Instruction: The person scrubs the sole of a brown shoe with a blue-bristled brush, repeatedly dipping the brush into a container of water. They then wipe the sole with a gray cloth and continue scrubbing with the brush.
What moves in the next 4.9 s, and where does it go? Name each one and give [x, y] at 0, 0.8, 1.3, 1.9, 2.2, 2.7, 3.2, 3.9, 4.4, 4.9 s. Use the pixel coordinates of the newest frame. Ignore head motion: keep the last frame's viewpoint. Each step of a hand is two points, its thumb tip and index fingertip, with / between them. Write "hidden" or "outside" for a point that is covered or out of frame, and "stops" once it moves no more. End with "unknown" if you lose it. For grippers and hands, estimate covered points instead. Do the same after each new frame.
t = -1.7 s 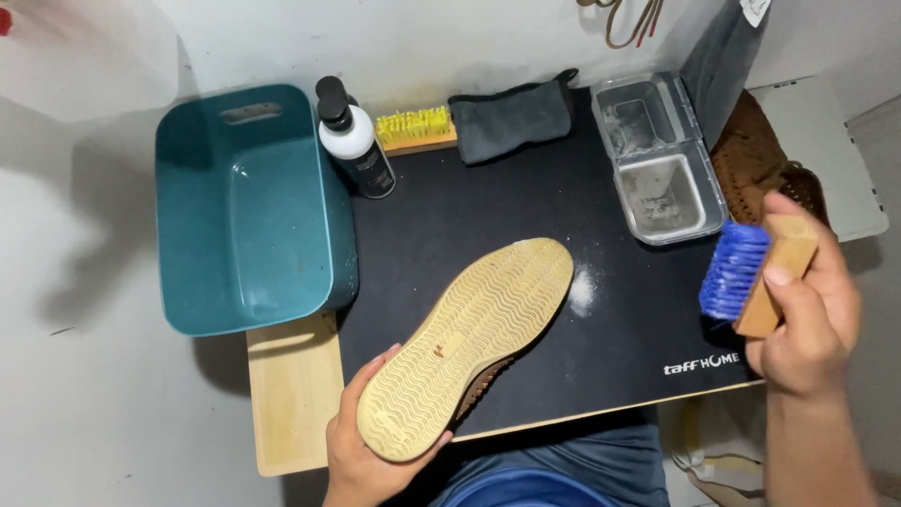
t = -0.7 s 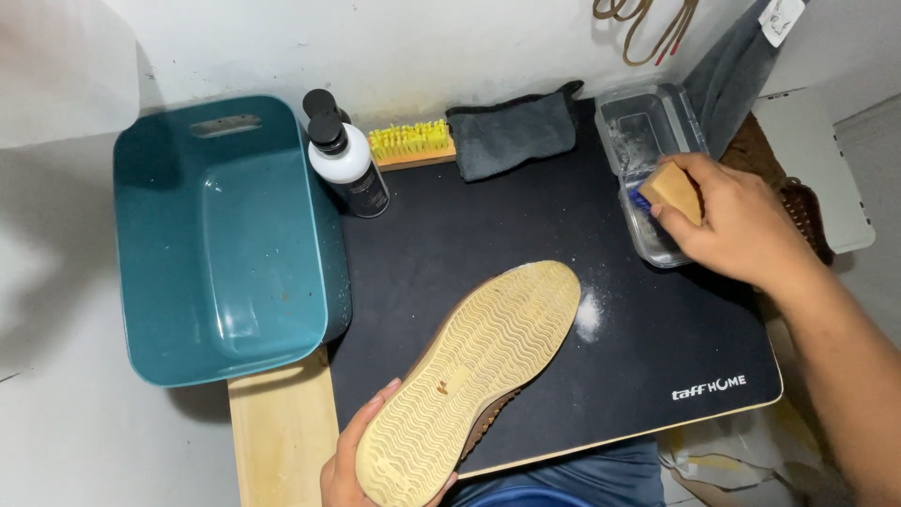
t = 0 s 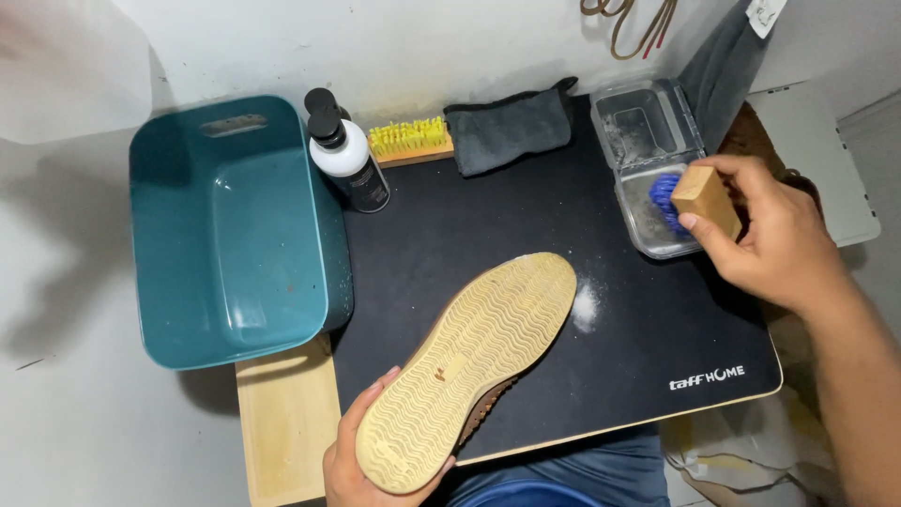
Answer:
wooden brush with blue bristles: [697, 201] [713, 205] [701, 216] [729, 197] [711, 205] [693, 219] [527, 360] [498, 418] [552, 327] [571, 288]
left hand: [456, 461]/[375, 379] [459, 466]/[379, 388] [461, 467]/[383, 388] [458, 492]/[370, 383] [468, 466]/[399, 384] [486, 483]/[407, 378] [469, 419]/[413, 348] stops
right hand: [689, 223]/[704, 170] [720, 230]/[717, 182] [705, 236]/[705, 190] [729, 221]/[735, 167] [707, 225]/[722, 192] [686, 225]/[701, 200] [500, 387]/[510, 351] [470, 463]/[482, 420] [526, 347]/[539, 325] [536, 300]/[563, 277]

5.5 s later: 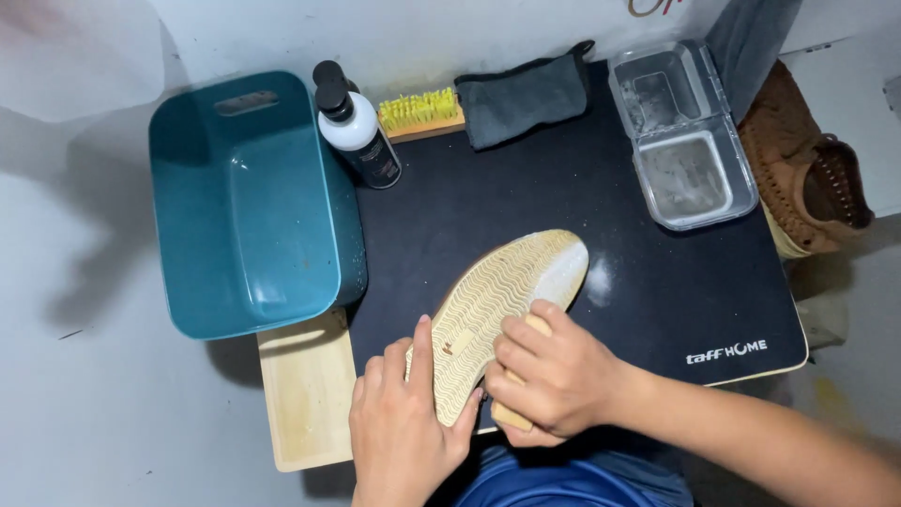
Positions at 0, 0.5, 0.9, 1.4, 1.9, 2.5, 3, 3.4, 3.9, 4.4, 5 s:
wooden brush with blue bristles: [521, 375] [544, 355] [539, 363] [557, 269] [566, 245] [504, 400] [534, 333] [523, 342] [548, 286] [553, 251] [486, 398]
left hand: [479, 389]/[424, 321] [477, 394]/[425, 325] [481, 393]/[425, 324] [481, 390]/[425, 321] [481, 393]/[430, 323] [463, 402]/[428, 327] [481, 394]/[428, 328] [481, 393]/[425, 327] [485, 390]/[429, 326] [484, 393]/[430, 326] [472, 403]/[426, 330]
right hand: [495, 414]/[498, 368] [519, 394]/[522, 355] [515, 400]/[517, 357] [517, 290]/[546, 268] [528, 265]/[562, 248] [478, 442]/[496, 410] [508, 380]/[517, 338] [496, 383]/[512, 344] [519, 313]/[536, 282] [517, 276]/[544, 255] [459, 439]/[476, 398]

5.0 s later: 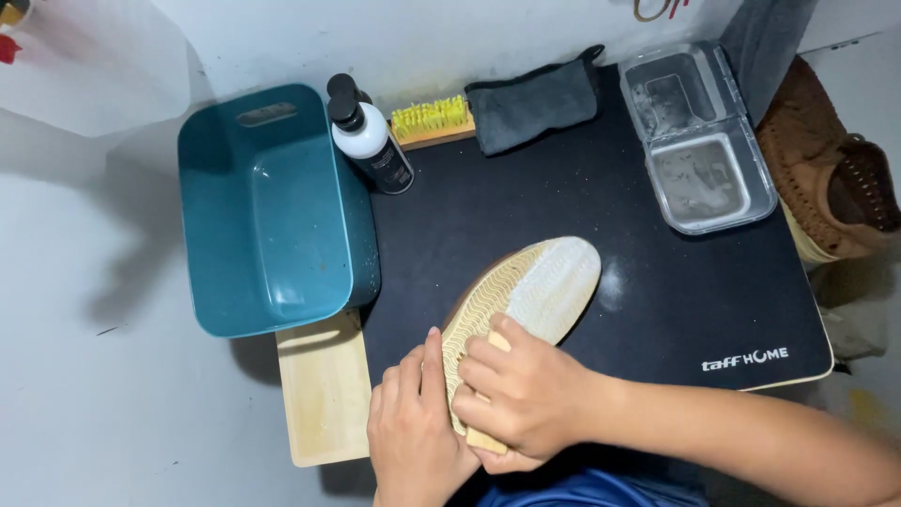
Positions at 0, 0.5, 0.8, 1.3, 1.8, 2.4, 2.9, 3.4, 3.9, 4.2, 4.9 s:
wooden brush with blue bristles: [490, 400] [513, 366] [498, 367] [494, 412] [531, 342] [564, 279] [517, 341] [485, 387] [485, 383] [491, 341] [527, 274]
brown shoe with tan sole: [490, 324] [483, 328] [486, 325] [492, 326] [488, 339] [495, 341] [484, 337] [491, 321] [489, 323] [480, 343] [491, 343]
left hand: [479, 405]/[433, 333] [488, 409]/[428, 335] [478, 407]/[426, 334] [473, 393]/[416, 331] [493, 398]/[418, 336] [491, 399]/[420, 333] [488, 405]/[419, 333] [473, 412]/[415, 336] [520, 428]/[410, 337] [482, 415]/[409, 334] [493, 397]/[410, 333]
right hand: [464, 440]/[481, 400] [487, 407]/[497, 370] [470, 401]/[485, 364] [471, 451]/[479, 416] [505, 372]/[517, 341] [524, 295]/[557, 276] [488, 377]/[506, 341] [464, 429]/[483, 392] [466, 444]/[474, 399] [463, 380]/[477, 338] [495, 300]/[526, 276]

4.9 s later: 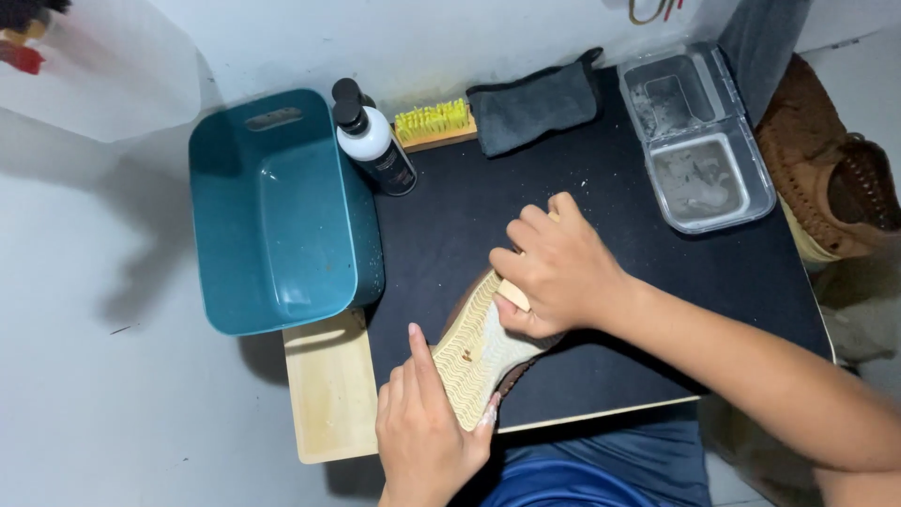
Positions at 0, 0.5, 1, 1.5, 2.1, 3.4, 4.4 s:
wooden brush with blue bristles: [527, 270] [520, 263] [505, 335] [509, 390] [580, 285] [592, 277] [541, 349]
left hand: [494, 391]/[412, 328] [492, 393]/[407, 332] [490, 395]/[405, 332] [466, 421]/[407, 335] [493, 393]/[410, 333] stops
right hand: [495, 296]/[525, 272] [487, 283]/[518, 265] [475, 366]/[498, 331] [481, 434]/[506, 393] [546, 303]/[573, 280] [555, 291]/[591, 277] [514, 374]/[531, 346]

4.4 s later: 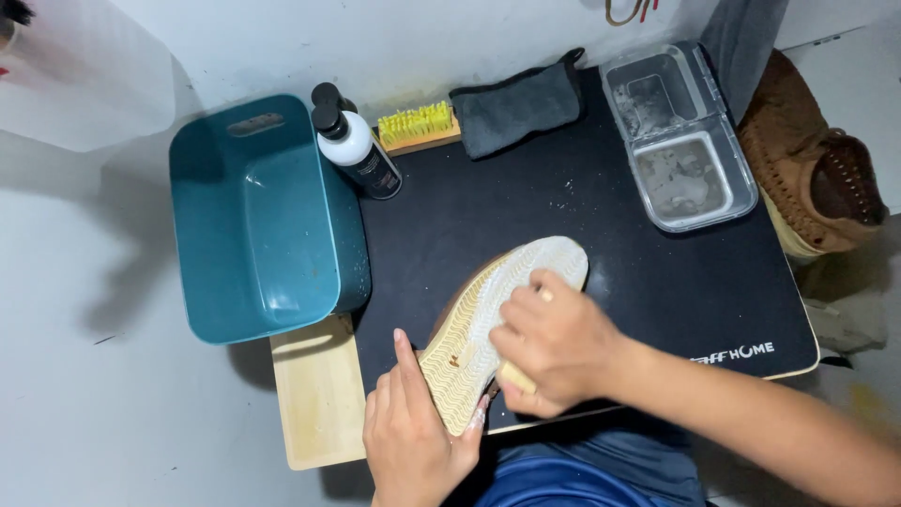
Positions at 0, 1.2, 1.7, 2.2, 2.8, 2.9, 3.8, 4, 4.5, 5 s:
wooden brush with blue bristles: [525, 349] [572, 287] [536, 330] [506, 391] [540, 284] [554, 251] [551, 272] [539, 277] [487, 311] [450, 345]
brown shoe with tan sole: [481, 338] [484, 338] [483, 338] [482, 333] [481, 336] [481, 335] [474, 341] [472, 349] [452, 360] [448, 364]
left hand: [483, 395]/[396, 336] [485, 395]/[398, 337] [485, 395]/[399, 336] [478, 403]/[400, 336] [482, 390]/[397, 334] [480, 391]/[396, 333] [481, 406]/[405, 352] [475, 447]/[396, 361] [463, 431]/[370, 380] [463, 429]/[363, 379]
right hand: [498, 374]/[515, 346] [535, 301]/[563, 282] [507, 353]/[530, 329] [486, 419]/[505, 393] [510, 305]/[537, 277] [524, 269]/[553, 254] [509, 287]/[550, 246] [501, 281]/[536, 258] [454, 325]/[487, 286] [406, 366]/[445, 320]

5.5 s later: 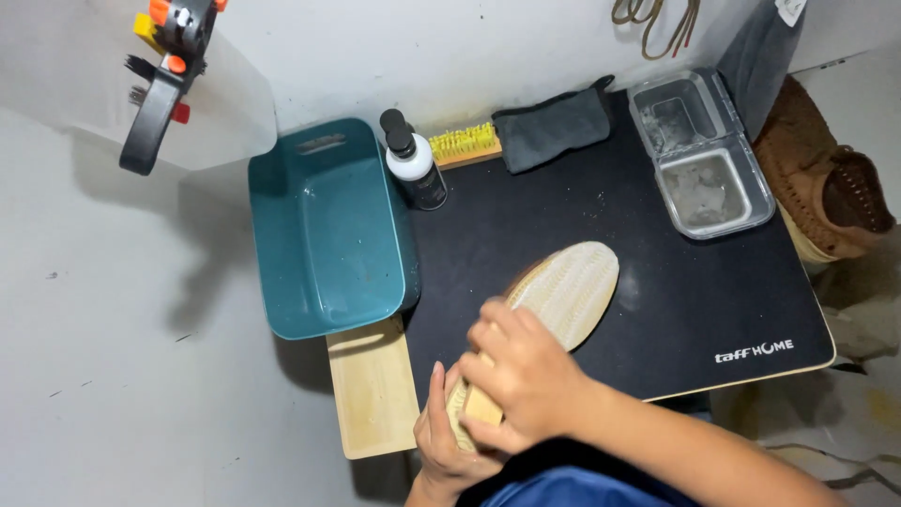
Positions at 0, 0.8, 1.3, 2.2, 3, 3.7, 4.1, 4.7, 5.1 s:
wooden brush with blue bristles: [487, 394] [516, 340] [500, 418] [511, 432] [539, 372] [610, 300] [619, 302] [569, 345] [571, 311]
brown shoe with tan sole: [518, 335] [510, 348] [527, 336] [528, 338] [524, 338] [536, 336] [537, 338] [535, 341] [529, 339]
left hand: [488, 416]/[434, 370] [522, 415]/[434, 366] [484, 422]/[436, 371] [501, 424]/[441, 367] [524, 421]/[440, 368] [533, 413]/[446, 365] stops
right hand: [461, 412]/[476, 373] [485, 353]/[507, 320] [474, 442]/[493, 407] [485, 469]/[503, 425] [511, 392]/[524, 350] [577, 309]/[602, 279] [591, 317]/[605, 281] [538, 361]/[561, 318] [540, 327]/[561, 285]

